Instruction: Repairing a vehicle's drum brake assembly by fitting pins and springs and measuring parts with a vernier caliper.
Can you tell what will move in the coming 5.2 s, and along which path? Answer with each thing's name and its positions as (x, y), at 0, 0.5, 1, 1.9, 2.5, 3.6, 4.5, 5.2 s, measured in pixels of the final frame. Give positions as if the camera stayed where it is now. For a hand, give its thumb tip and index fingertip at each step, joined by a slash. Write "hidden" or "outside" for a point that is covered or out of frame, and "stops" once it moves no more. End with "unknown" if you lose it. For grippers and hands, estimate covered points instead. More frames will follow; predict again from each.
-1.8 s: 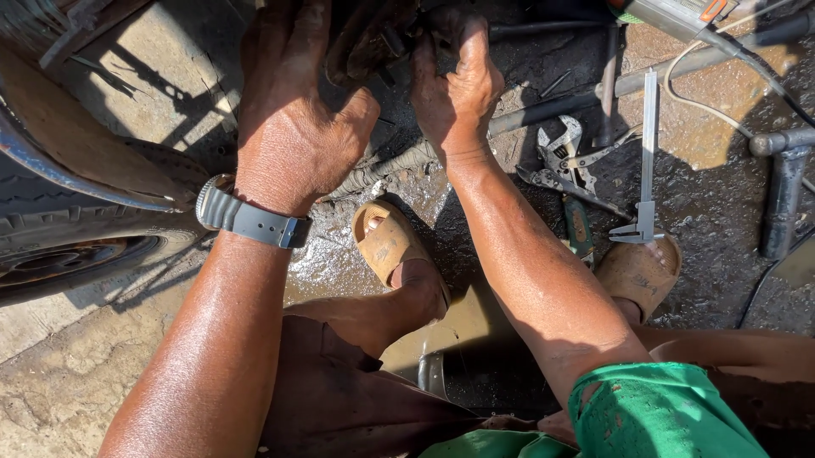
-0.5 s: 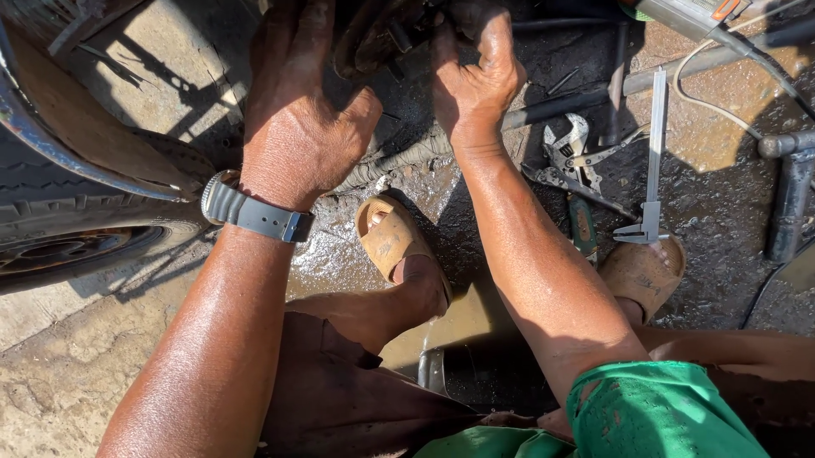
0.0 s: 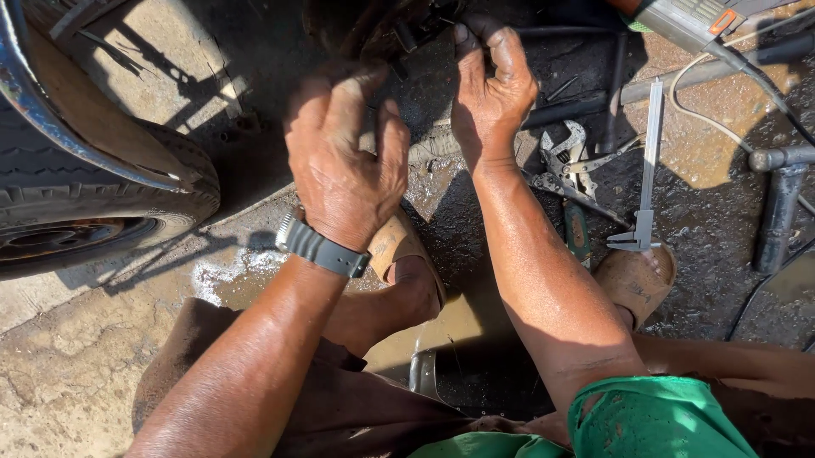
thin metal pin: (448, 22) (456, 64) (453, 46) (434, 94) hidden hidden hidden hidden
left hand: (393, 109)/(377, 71) (447, 77)/(459, 66) (443, 55)/(457, 43) (390, 56)/(406, 51) (411, 59)/(421, 57) (397, 69)/(412, 77) (448, 57)/(428, 39) (450, 61)/(434, 38)
right hand: (455, 42)/(458, 34) (467, 72)/(466, 67) (458, 48)/(462, 46) outside/(442, 3) outside (437, 0)/(438, 3) outside (464, 9)/(451, 17)

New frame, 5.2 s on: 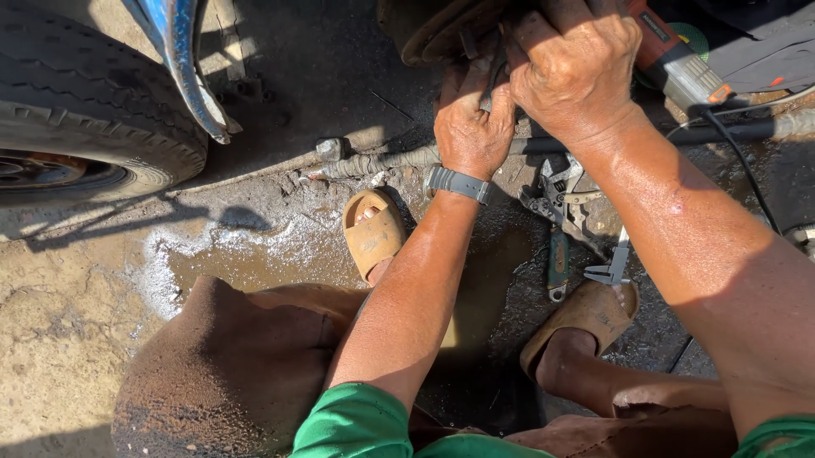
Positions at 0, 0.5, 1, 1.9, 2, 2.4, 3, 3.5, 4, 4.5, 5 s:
left hand: (505, 82)/(494, 56) (502, 72)/(487, 47) (504, 74)/(482, 39) (505, 95)/(488, 50) (502, 95)/(489, 49) (408, 107)/(371, 74) (456, 36)/outside (463, 29)/outside (467, 27)/outside (480, 23)/(446, 7) (504, 28)/(462, 14)
right hand: (541, 37)/(528, 41) (543, 28)/(532, 23) (526, 23)/(525, 18) (554, 107)/(554, 90) (552, 101)/(548, 94) (512, 66)/(510, 73) (508, 39)/(496, 39) (530, 79)/(513, 71) (523, 137)/(531, 124) (535, 111)/(552, 96) (556, 86)/(570, 81)

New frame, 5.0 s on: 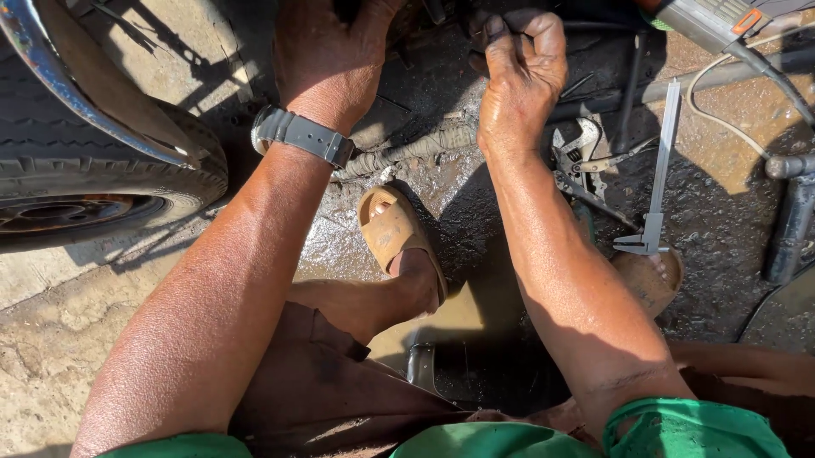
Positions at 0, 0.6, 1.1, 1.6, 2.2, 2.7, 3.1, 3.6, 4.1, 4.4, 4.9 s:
thin metal pin: hidden hidden hidden hidden hidden hidden hidden hidden (507, 57) (580, 155) (560, 410)
left hand: outside outside outside (376, 15)/outside (376, 16)/outside (422, 100)/(439, 104) (437, 49)/(460, 40) (435, 33)/(456, 21) (511, 77)/(513, 65) (573, 183)/(554, 180) (551, 442)/(522, 424)
right hand: (494, 34)/(504, 25) (468, 14)/(472, 4) (462, 21)/(463, 13) (455, 21)/(453, 6) (449, 18)/(454, 6) (439, 12)/(447, 1) outside outside/(442, 8) (541, 62)/(531, 63) (622, 157)/(613, 131) (579, 417)/(585, 411)

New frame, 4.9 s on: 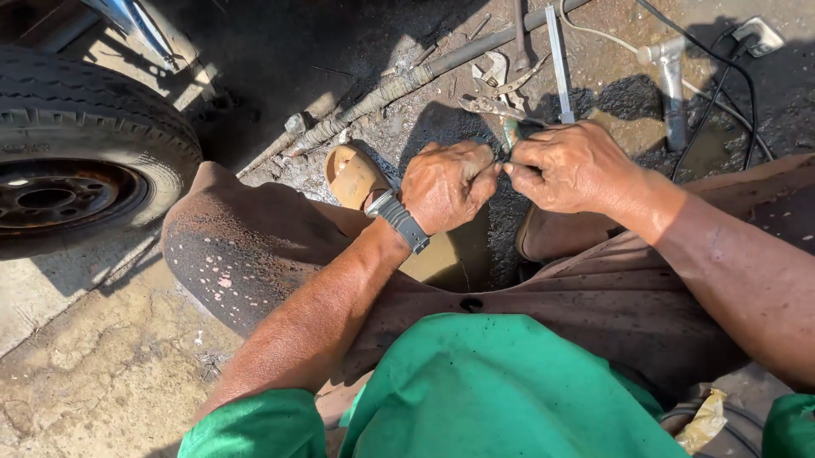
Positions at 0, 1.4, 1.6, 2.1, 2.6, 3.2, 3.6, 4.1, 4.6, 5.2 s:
metal locking pliers: (500, 102) (500, 102) (500, 102) (500, 102) (500, 102) (500, 102) (497, 117) (500, 92) (566, 33) (508, 95)
thin metal pin: (502, 159) (486, 136) (478, 122) (475, 134) (472, 166) (416, 113) (382, 81) (397, 86) (413, 92) (414, 92)
left hand: (499, 168)/(478, 180) (484, 145)/(474, 157) (472, 128)/(466, 131) (467, 134)/(458, 131) (469, 175)/(466, 175) (368, 100)/(387, 121) (376, 88)/(391, 94) (388, 87)/(403, 95) (403, 97)/(412, 102) (412, 94)/(418, 120)
right hand: (518, 164)/(525, 171) (495, 141)/(525, 161) (497, 125)/(513, 137) (494, 122)/(502, 122) (494, 162)/(490, 155) (559, 121)/(561, 115) (524, 139)/(527, 122) (528, 107)/(532, 94) (576, 93)/(572, 93) (536, 123)/(544, 113)

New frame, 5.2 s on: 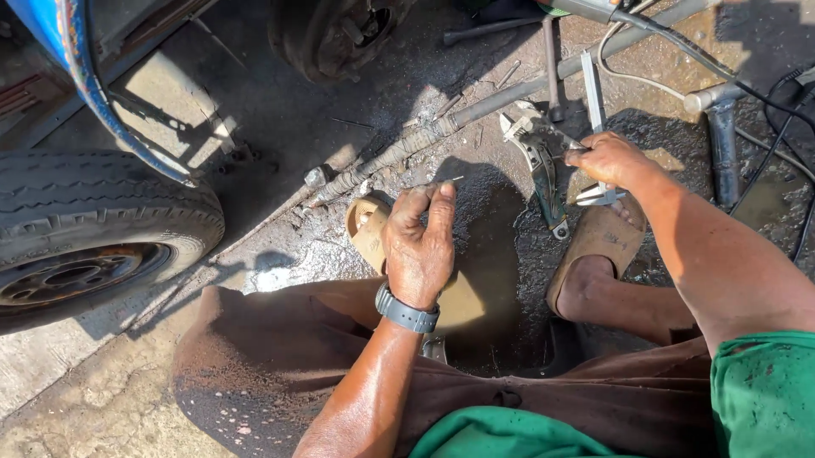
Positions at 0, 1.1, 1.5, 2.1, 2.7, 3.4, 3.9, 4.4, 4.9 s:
thin metal pin: (448, 181) (418, 106) (412, 89) (388, 23) hidden hidden hidden hidden hidden
left hand: (446, 186)/(451, 208) (414, 117)/(406, 107) (406, 100)/(396, 84) (315, 35)/(274, 27) (313, 53)/(276, 36) (317, 56)/(278, 43) (314, 50)/(271, 34) (320, 50)/(271, 30) (319, 45)/(273, 26)
right hand: (575, 163)/(584, 149) (430, 118)/(429, 118) (424, 94)/(421, 88) (405, 29)/(402, 22) (388, 22)/(385, 12) (382, 24)/(379, 10) (375, 28)/(374, 25) (381, 33)/(378, 23) (379, 34)/(379, 30)

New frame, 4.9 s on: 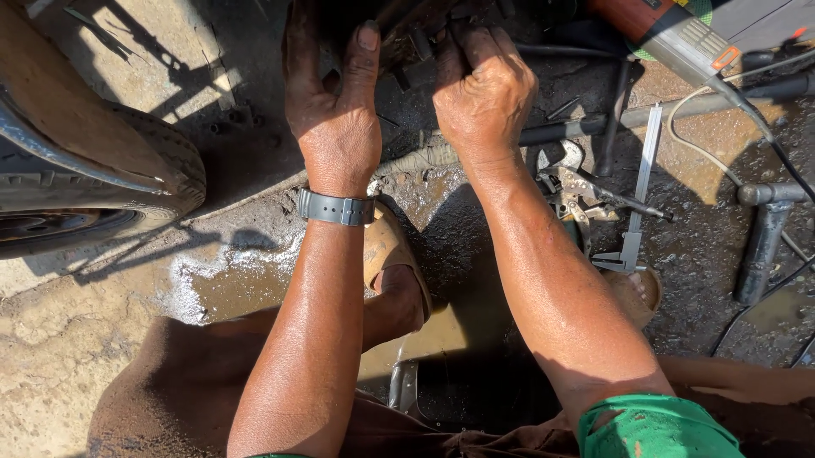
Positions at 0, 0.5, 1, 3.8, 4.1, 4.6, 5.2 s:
thin metal pin: hidden (469, 32) (422, 135) (309, 344) hidden hidden hidden
left hand: (373, 43)/(319, 0) (341, 88)/(304, 67) (413, 138)/(416, 145) (318, 363)/(313, 350) (345, 294)/(341, 299) (390, 308)/(385, 306) (391, 302)/(389, 303)
right hand: (451, 42)/(453, 38) (470, 54)/(459, 50) (423, 148)/(419, 142) (378, 117)/(340, 107) (350, 127)/(302, 100) (350, 126)/(300, 100) (341, 130)/(298, 105)

